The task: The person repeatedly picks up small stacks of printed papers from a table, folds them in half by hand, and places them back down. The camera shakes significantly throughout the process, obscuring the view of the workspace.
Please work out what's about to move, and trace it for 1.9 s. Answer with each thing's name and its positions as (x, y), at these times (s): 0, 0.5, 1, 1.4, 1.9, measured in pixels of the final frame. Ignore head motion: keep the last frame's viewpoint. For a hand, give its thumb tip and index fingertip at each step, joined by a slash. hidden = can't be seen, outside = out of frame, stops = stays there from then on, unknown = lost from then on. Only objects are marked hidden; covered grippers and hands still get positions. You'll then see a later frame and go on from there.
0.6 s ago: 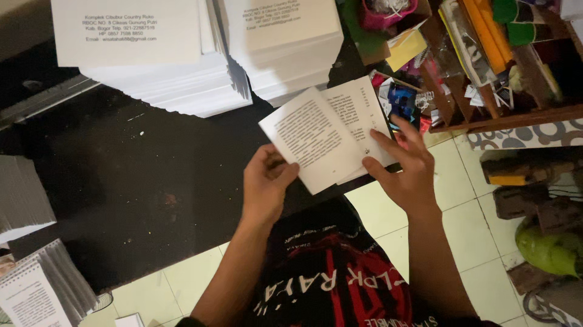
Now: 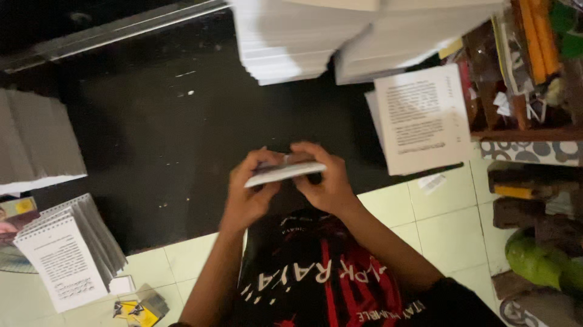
small stack of printed pages: (285, 173) (289, 164) (224, 153) (120, 159) (80, 91)
left hand: (282, 184)/(278, 170) (280, 170)/(270, 165) (224, 177)/(219, 166) (122, 177)/(123, 169) (142, 203)/(122, 190)
right hand: (294, 180)/(294, 152) (291, 164)/(295, 159) (253, 180)/(266, 144) (153, 178)/(153, 140) (100, 113)/(118, 86)

